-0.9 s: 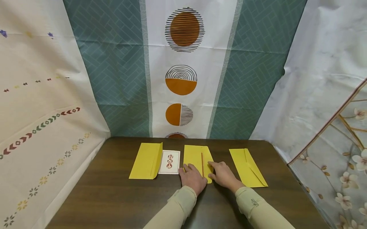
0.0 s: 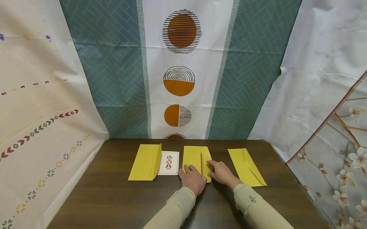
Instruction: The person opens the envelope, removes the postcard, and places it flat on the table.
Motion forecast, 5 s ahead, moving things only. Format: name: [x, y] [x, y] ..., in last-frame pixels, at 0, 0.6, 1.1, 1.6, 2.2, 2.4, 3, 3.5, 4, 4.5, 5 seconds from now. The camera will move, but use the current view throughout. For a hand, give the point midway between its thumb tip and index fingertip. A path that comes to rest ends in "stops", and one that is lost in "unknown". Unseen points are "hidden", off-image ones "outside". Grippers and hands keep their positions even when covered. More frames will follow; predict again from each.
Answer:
right hand: [206, 169] [203, 166] [204, 160] [204, 160] [203, 162] [203, 161] [207, 161] [209, 160] [206, 165] stops

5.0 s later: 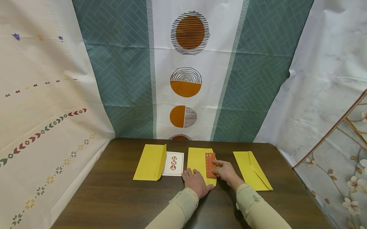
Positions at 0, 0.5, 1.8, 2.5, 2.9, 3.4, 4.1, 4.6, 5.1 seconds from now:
red postcard: [210, 165] [216, 163] [220, 164] stops
left hand: [203, 180] [204, 180] [201, 177] [201, 178] [201, 175] [196, 177] [193, 175] [200, 178] [214, 181]
right hand: [211, 166] [221, 164] [224, 168] [220, 170] [223, 167] [232, 167] [233, 168] [242, 171] [251, 167]

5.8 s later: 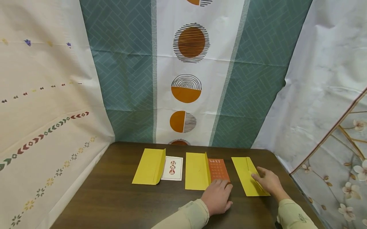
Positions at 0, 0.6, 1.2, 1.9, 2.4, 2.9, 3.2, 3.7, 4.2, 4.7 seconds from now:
left hand: [230, 195] [235, 198] [242, 201] stops
right hand: [254, 171] [252, 172] [247, 175] [250, 174] [253, 173] [260, 175] [257, 176] [254, 177] stops

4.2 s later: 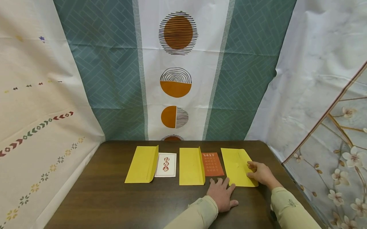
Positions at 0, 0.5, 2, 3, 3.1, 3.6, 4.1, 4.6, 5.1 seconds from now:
right hand: [246, 169] [246, 169] [245, 172] [246, 167] [246, 166] [252, 166] [261, 168] [260, 163] [256, 163]

